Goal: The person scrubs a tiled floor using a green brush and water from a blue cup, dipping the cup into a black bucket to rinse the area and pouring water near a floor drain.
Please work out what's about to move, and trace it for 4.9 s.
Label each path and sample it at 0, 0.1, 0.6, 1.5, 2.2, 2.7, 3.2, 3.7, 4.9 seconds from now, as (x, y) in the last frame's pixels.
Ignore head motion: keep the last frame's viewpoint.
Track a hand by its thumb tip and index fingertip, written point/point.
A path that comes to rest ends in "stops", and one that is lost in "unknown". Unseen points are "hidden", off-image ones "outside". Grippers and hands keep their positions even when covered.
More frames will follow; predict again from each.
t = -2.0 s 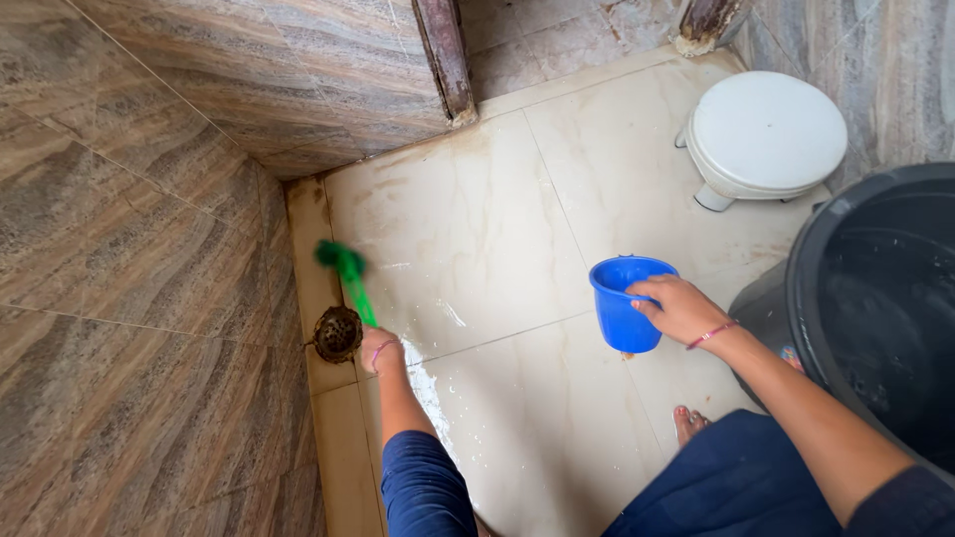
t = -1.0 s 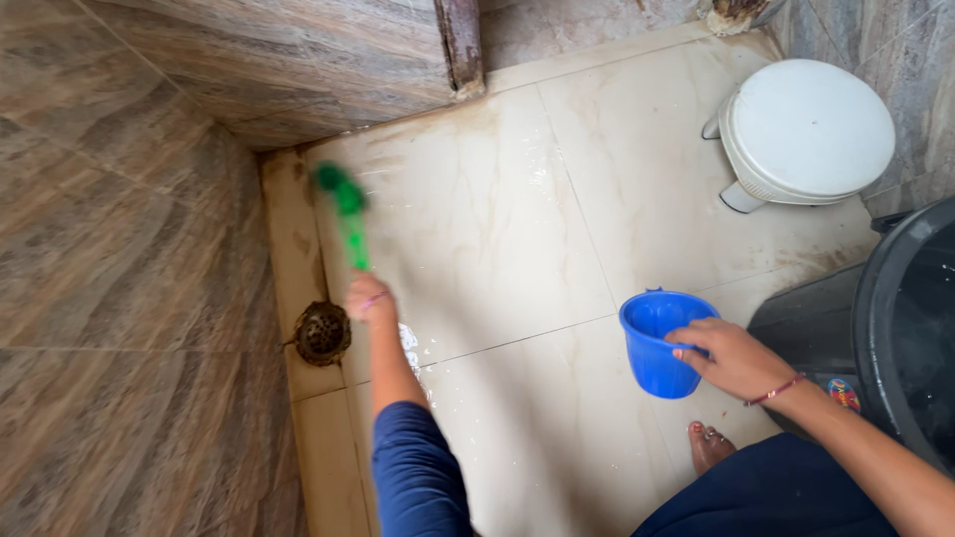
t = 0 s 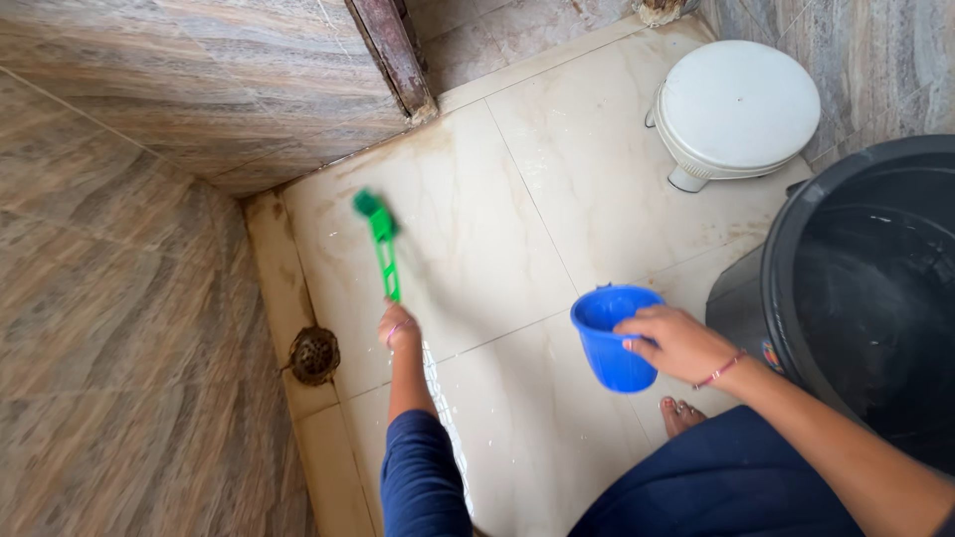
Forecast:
green scrub brush: (384, 245) (352, 278) (482, 293) (479, 341) (533, 325) (440, 347) (350, 374) (327, 382) (275, 394)
blue plastic cup: (618, 337) (632, 337) (859, 327) (862, 360) (890, 314) (794, 372) (500, 509) (416, 401) (436, 431)
left hand: (396, 309)/(383, 298) (381, 346)/(360, 333) (498, 376)/(474, 342) (474, 419)/(462, 413) (525, 396)/(510, 380) (443, 423)/(427, 402) (366, 445)/(350, 427) (348, 437)/(337, 426) (303, 455)/(294, 440)
right hand: (629, 345)/(618, 335) (636, 334)/(626, 323) (796, 293)/(792, 283) (793, 345)/(780, 335) (863, 299)/(864, 276) (776, 334)/(776, 318) (527, 456)/(511, 445) (450, 375)/(438, 367) (461, 397)/(451, 386)

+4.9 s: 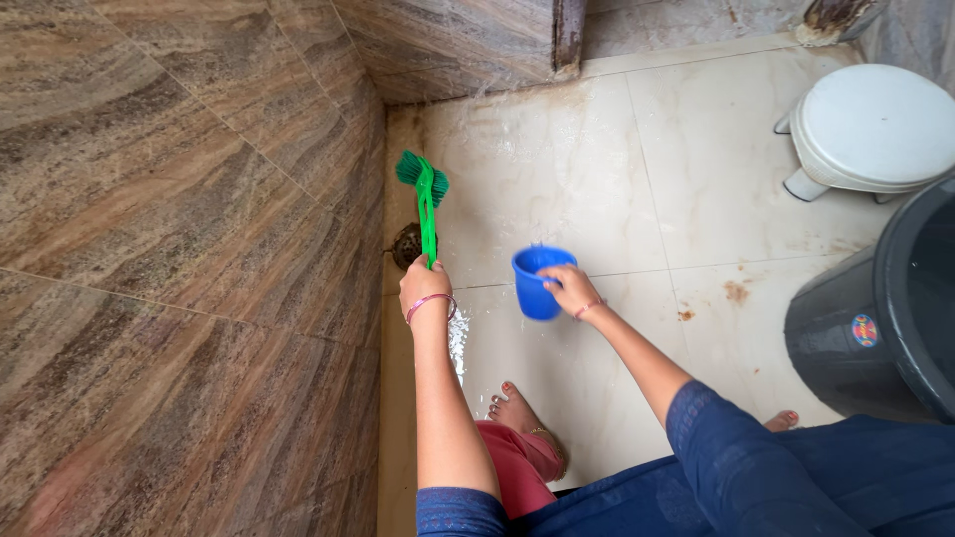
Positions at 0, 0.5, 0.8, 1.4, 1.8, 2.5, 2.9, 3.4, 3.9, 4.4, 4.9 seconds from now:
green scrub brush: (427, 209) (461, 195) (462, 192) (560, 208) (601, 215) (657, 279) (667, 279) (633, 240) (539, 181) (470, 195) (530, 165)
blue plastic cup: (540, 280) (534, 329) (561, 245) outside outside outside stops
left hand: (435, 262)/(425, 254) (462, 251)/(451, 242) (465, 248)/(453, 241) (536, 253)/(525, 243) (582, 267)/(558, 236) (638, 310)/(615, 251) (623, 292)/(616, 234) (565, 251)/(546, 211) (549, 255)/(533, 218) (529, 227)/(506, 188) (528, 229)/(512, 185)
right hand: (546, 285)/(540, 275) (535, 307)/(527, 301) (569, 222)/(562, 216) (947, 275)/outside (852, 295)/(858, 276) (641, 296)/(624, 305) (638, 320)/(637, 321) (643, 315)/(652, 288) (572, 247)/(574, 219) (519, 241)/(522, 228) (558, 227)/(560, 199)

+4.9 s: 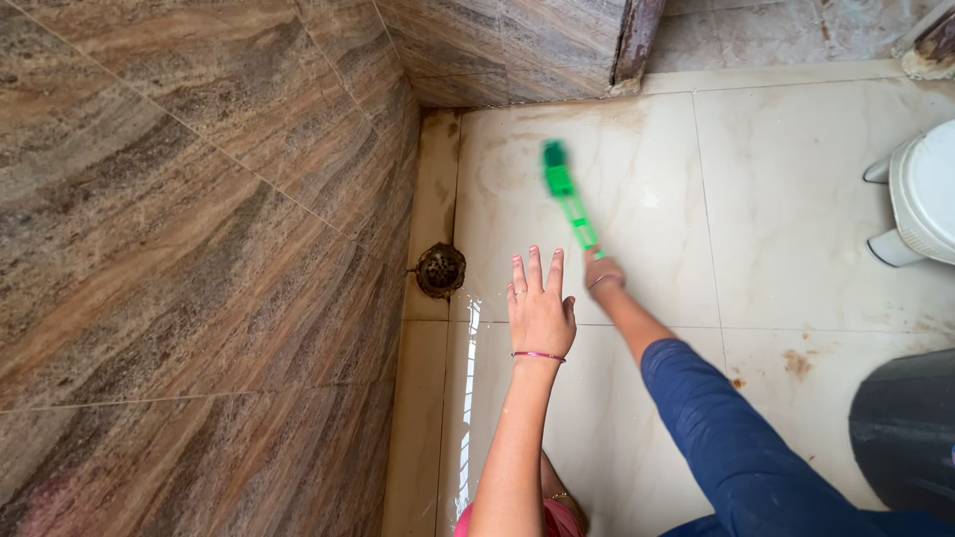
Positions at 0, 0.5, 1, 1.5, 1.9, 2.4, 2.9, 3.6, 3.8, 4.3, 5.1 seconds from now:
green scrub brush: (569, 198) (477, 199) (684, 140) (530, 140) (639, 153) (726, 265) (720, 335) (706, 303) (764, 356) (801, 382) (763, 351)
left hand: (569, 301)/(557, 249) (527, 314)/(524, 269) (570, 233)/(571, 189) (525, 231)/(528, 191) (525, 227)/(530, 183) (558, 295)/(578, 250) (641, 368)/(658, 314) (686, 336)/(706, 284) (675, 326)/(694, 277) (747, 376)/(802, 338) (737, 376)/(772, 330)
right hand: (592, 271)/(598, 239) (528, 252)/(520, 229) (683, 203)/(699, 179) (564, 194)/(555, 169) (643, 230)/(655, 197) (714, 346)/(731, 315) (736, 418)/(745, 385) (721, 387)/(727, 360) (751, 446)/(766, 415) (782, 465)/(809, 431) (737, 442)/(758, 410)

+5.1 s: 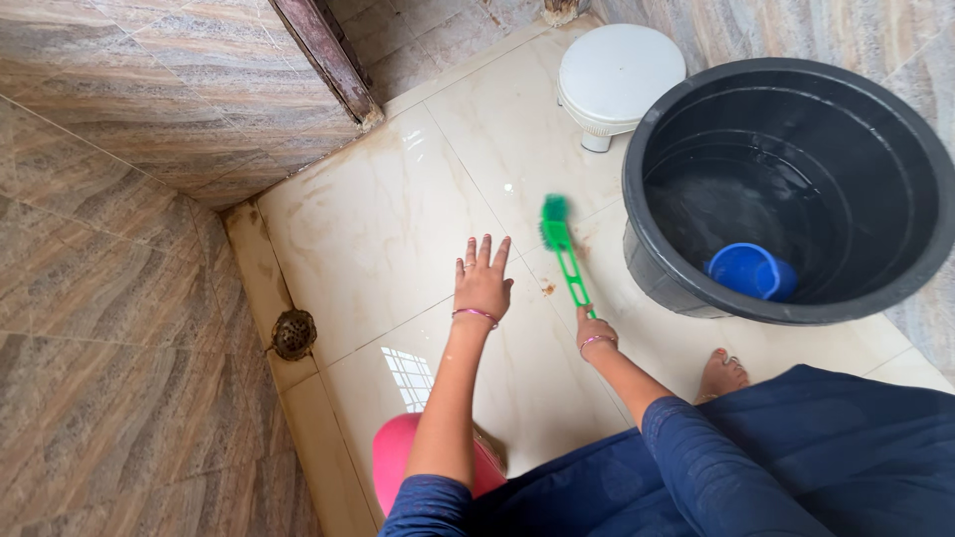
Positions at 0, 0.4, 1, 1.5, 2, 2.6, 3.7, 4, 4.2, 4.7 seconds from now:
green scrub brush: (566, 254) (591, 223) (618, 224) (561, 208) (565, 176) (577, 212) (582, 187) (579, 155) (516, 199) (503, 217)
left hand: (509, 284)/(505, 238) (533, 293)/(533, 249) (521, 291)/(518, 244) (529, 291)/(528, 245) (530, 285)/(529, 241) (529, 286)/(526, 242) (503, 291)/(506, 250) stops
right hand: (589, 331)/(590, 298) (593, 300)/(601, 266) (608, 298)/(624, 270) (599, 268)/(594, 247) (578, 249)/(584, 219) (581, 290)/(590, 262) (597, 271)/(604, 235) (581, 227)/(592, 195) (562, 268)/(556, 237) (561, 278)/(549, 252)

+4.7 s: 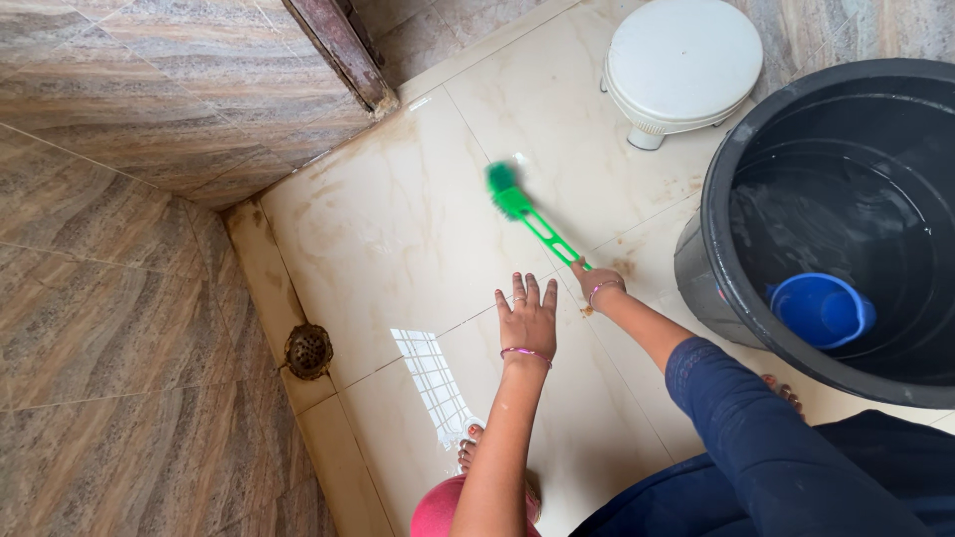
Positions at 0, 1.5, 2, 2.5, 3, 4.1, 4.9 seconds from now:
green scrub brush: (531, 218) (456, 255) (668, 231) (611, 276) (629, 270) (411, 299) (572, 241)
left hand: (541, 317)/(548, 278) (539, 306)/(542, 267) (515, 303)/(524, 266) (550, 360)/(549, 322) (514, 364)/(507, 324) (506, 338)/(500, 298) (519, 347)/(530, 306)
right hand: (596, 287)/(582, 257) (524, 311)/(517, 281) (688, 312)/(698, 281) (665, 346)/(661, 318) (655, 357)/(659, 325) (484, 354)/(480, 335) (618, 315)/(614, 282)

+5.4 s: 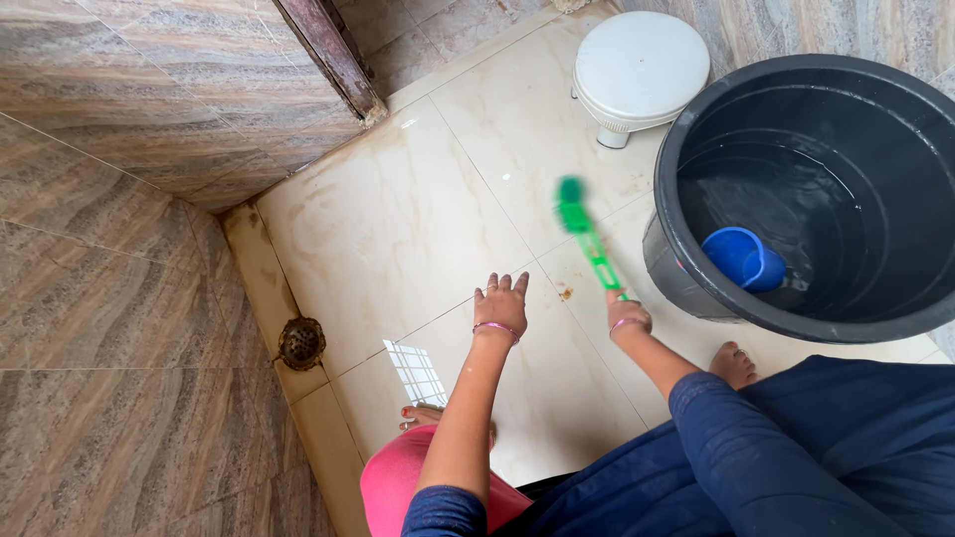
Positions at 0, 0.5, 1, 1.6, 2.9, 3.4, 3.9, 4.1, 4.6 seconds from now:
green scrub brush: (586, 239) (557, 253) (588, 251) (646, 335) (802, 368) (832, 276) (723, 232) (697, 226) (596, 259)
large black bucket: (809, 197) (809, 197) (809, 197) (739, 198) (684, 238) (609, 222) (519, 202) (504, 181) (491, 156)
left hand: (510, 305)/(520, 272) (512, 304)/(523, 273) (554, 256)/(558, 221) (621, 269)/(586, 217) (571, 267)/(556, 250) (497, 262)/(484, 249) (416, 254)/(398, 245) (490, 284)/(431, 299) (413, 252)/(368, 246)
right hand: (622, 313)/(625, 282) (603, 329)/(598, 300) (620, 333)/(620, 302) (718, 412)/(697, 383) (799, 339)/(779, 342) (748, 292)/(732, 275) (641, 266)/(627, 260) (600, 257)/(588, 250) (545, 278)/(533, 285)

